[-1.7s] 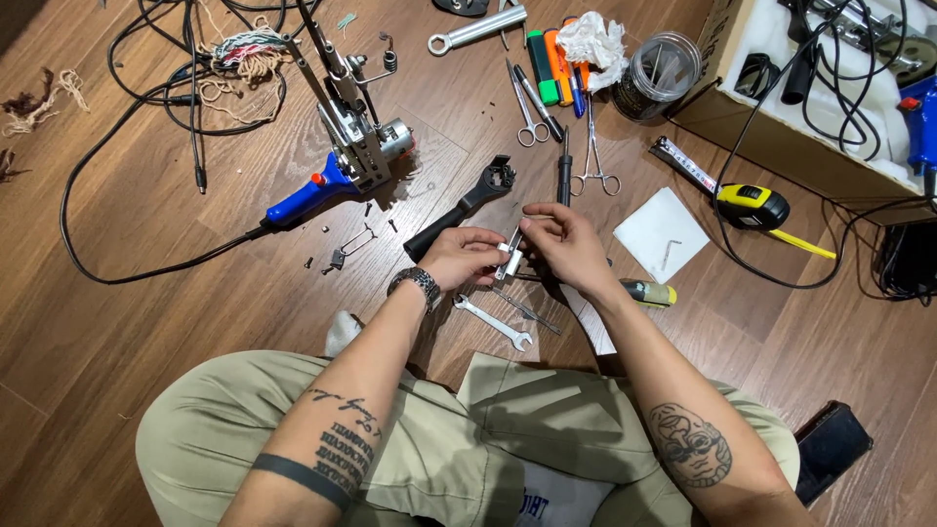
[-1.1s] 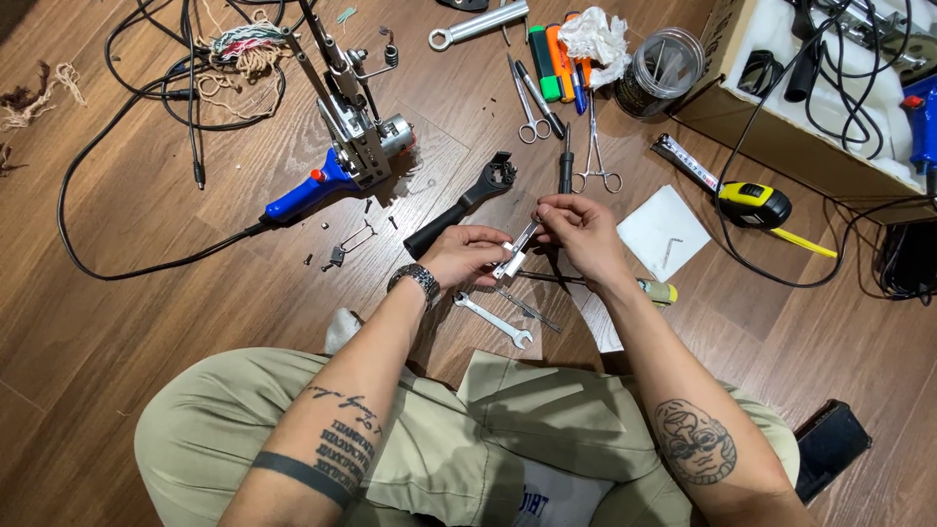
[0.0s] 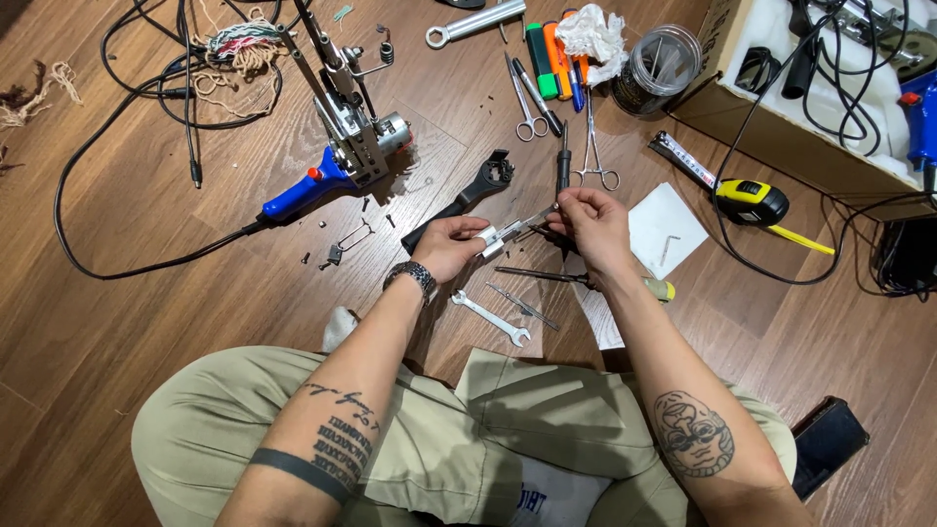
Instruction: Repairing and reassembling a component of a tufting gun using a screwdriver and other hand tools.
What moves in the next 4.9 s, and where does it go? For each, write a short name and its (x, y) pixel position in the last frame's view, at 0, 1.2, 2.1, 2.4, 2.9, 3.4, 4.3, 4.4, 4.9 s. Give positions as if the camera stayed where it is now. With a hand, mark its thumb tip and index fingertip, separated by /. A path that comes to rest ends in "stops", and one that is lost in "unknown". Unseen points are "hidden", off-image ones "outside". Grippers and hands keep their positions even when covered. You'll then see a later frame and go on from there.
blue-handled tufting gun: (353, 145) (353, 145) (392, 140) (410, 133) (420, 138) (359, 202) (351, 280) stops
small silver metal slider block: (495, 237) (481, 236) (507, 261) stops
small dark hex key: (540, 215) (513, 240) (543, 268) stops
left hand: (482, 246)/(486, 224) (465, 228)/(469, 213) (354, 198)/(330, 165) (387, 193)/(370, 165) (386, 208)/(369, 193) (264, 264)/(246, 240) (232, 271)/(238, 273) (236, 273)/(238, 272) (238, 280)/(243, 276)
right hand: (564, 196)/(565, 194) (540, 242)/(546, 238) (552, 317)/(550, 311) (492, 314)/(487, 313) (469, 278)/(464, 269) (528, 271)/(551, 225) (573, 306)/(588, 257) (577, 306)/(589, 255) (550, 329)/(554, 257)

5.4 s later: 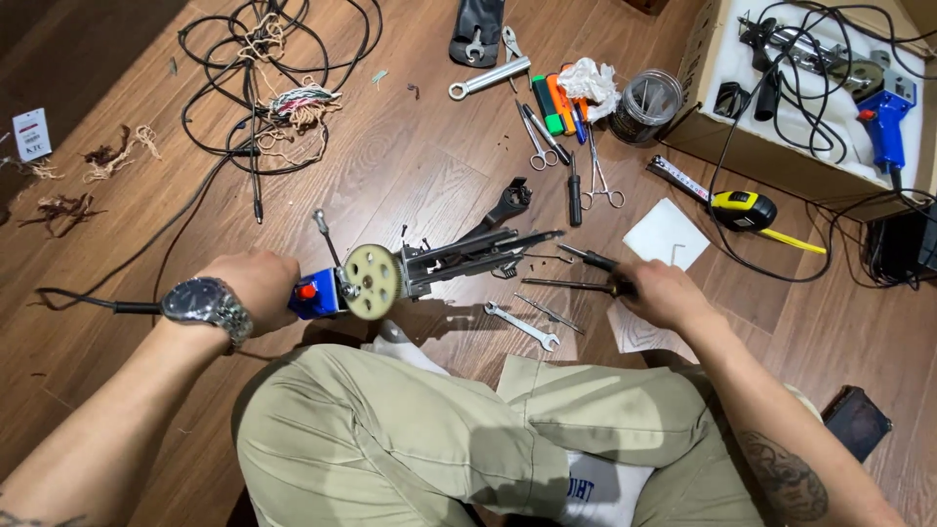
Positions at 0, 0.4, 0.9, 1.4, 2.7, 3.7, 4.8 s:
blue-handled tufting gun: (373, 281) (391, 271) (418, 301) (417, 301) (403, 301) (376, 281) (379, 278)
large yellow and black screwdriver: (608, 288) (619, 289) (657, 272) (647, 321) (609, 345) (570, 341) (576, 342)
left hand: (291, 316)/(280, 292) (323, 328)/(311, 308) (353, 330)/(338, 324) (357, 325)/(354, 318) (328, 296)/(326, 291) (260, 251)/(262, 253) (263, 252)/(260, 253)
right hand: (624, 301)/(619, 278) (631, 304)/(615, 280) (712, 295)/(668, 270) (716, 343)/(667, 315) (654, 373)/(618, 351) (574, 358)/(585, 334) (570, 354)/(577, 334)

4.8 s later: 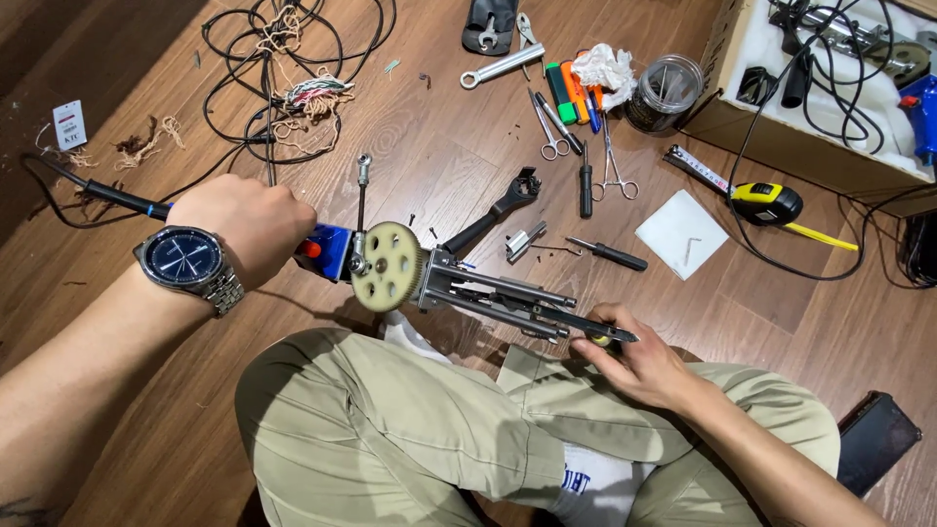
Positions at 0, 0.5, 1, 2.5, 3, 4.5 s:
blue-handled tufting gun: (389, 266) (391, 275) (383, 264) (372, 266) (371, 268) (305, 248)
large yellow and black screwdriver: (589, 337) (567, 316) (563, 323) (553, 325) (552, 326) (571, 299)
left hand: (277, 240)/(275, 240) (291, 243)/(282, 239) (279, 233)/(262, 235) (257, 234)/(244, 233) (255, 230)/(242, 230) (178, 227)/(166, 224)
right hand: (582, 349)/(591, 328) (565, 336)/(557, 313) (559, 338)/(546, 322) (537, 351)/(525, 328) (533, 357)/(523, 327) (559, 312)/(556, 296)

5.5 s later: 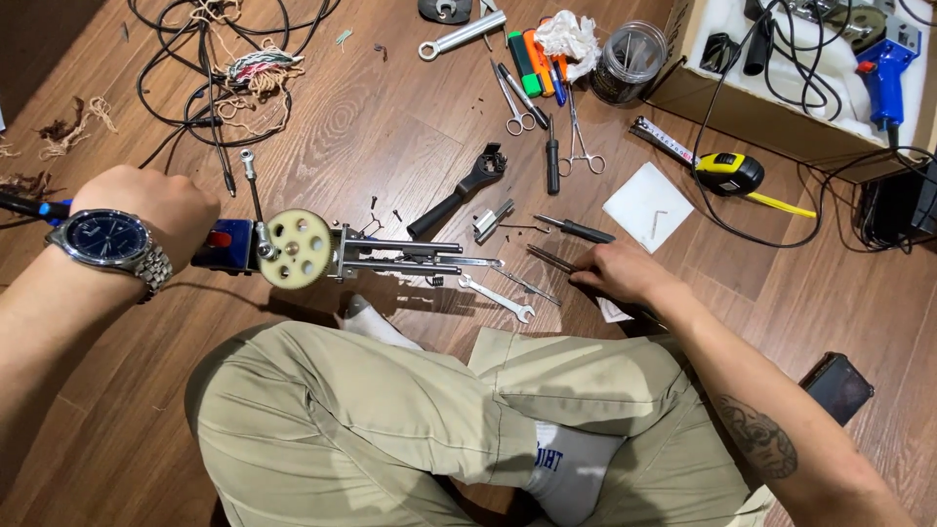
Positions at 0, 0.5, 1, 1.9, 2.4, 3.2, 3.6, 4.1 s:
large yellow and black screwdriver: (589, 275) (601, 278) (600, 286) (624, 305) stops
left hand: (190, 235)/(174, 239) (193, 239)/(179, 241) (196, 239)/(186, 237) (208, 239)/(194, 240) (210, 247)/(196, 241) (203, 251)/(198, 240) (208, 245)/(201, 238) (212, 246)/(200, 236)
right hand: (575, 279)/(579, 274) (601, 287)/(604, 283) (593, 294)/(600, 285) (562, 239)/(559, 231) (543, 235)/(547, 214) (537, 240)/(543, 210) (530, 247)/(528, 239) (528, 260)/(527, 256)

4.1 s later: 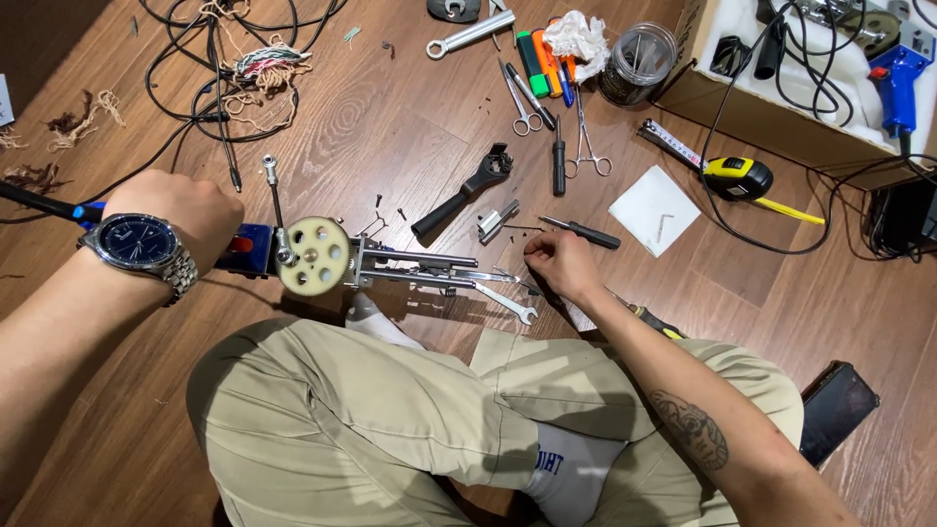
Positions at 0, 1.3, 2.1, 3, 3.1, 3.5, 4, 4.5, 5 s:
blue-handled tufting gun: (315, 256) (323, 257) (335, 259) (359, 252) (368, 251) (384, 244) (401, 240) (385, 243) (367, 235)
left hand: (216, 241)/(204, 231) (223, 229)/(203, 234) (243, 226)/(222, 233) (281, 217)/(280, 215) (286, 212)/(289, 212) (336, 214)/(339, 209) (406, 279)/(406, 294) (412, 248)/(426, 244) (385, 237)/(391, 246)
right hand: (530, 261)/(530, 256) (526, 272)/(511, 264) (445, 335)/(462, 247) (367, 299)/(375, 212) (376, 293)/(381, 212) (407, 286)/(392, 204) (419, 281)/(416, 207) (422, 269)/(408, 216) (526, 166)/(525, 142)

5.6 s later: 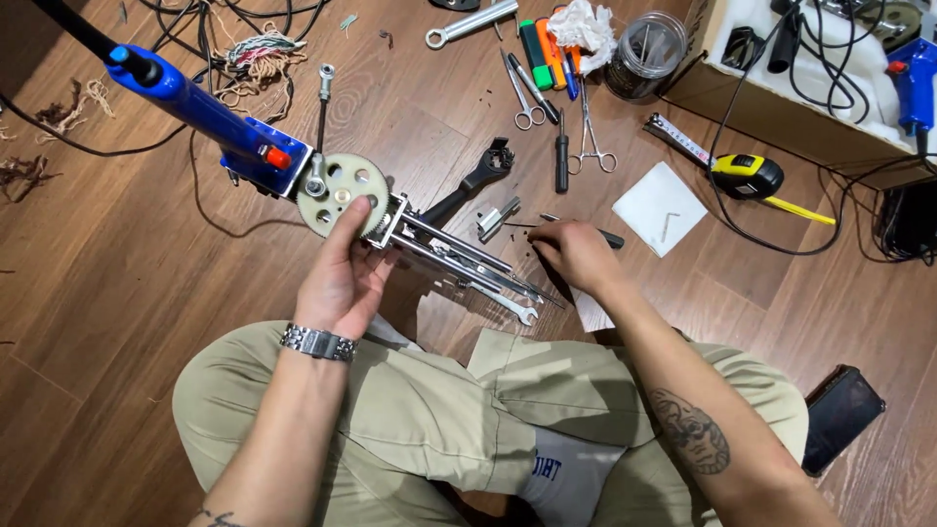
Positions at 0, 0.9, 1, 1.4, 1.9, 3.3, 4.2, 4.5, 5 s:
blue-handled tufting gun: (343, 196) (338, 203) (339, 204) (344, 206) (339, 205) (313, 202) (322, 201) stops
left hand: (357, 206)/(372, 212) (351, 216)/(366, 217) (353, 217)/(367, 215) (359, 218)/(371, 217) (355, 217)/(365, 214) (328, 205)/(343, 209) (337, 205)/(351, 210) stops
right hand: (539, 245)/(529, 236) (504, 284)/(495, 271) (505, 284)/(494, 272) (494, 289)/(486, 280) (490, 293)/(482, 286) (541, 260)/(536, 260) (595, 192)/(603, 186) (580, 175)/(605, 166) (598, 189)/(629, 173)

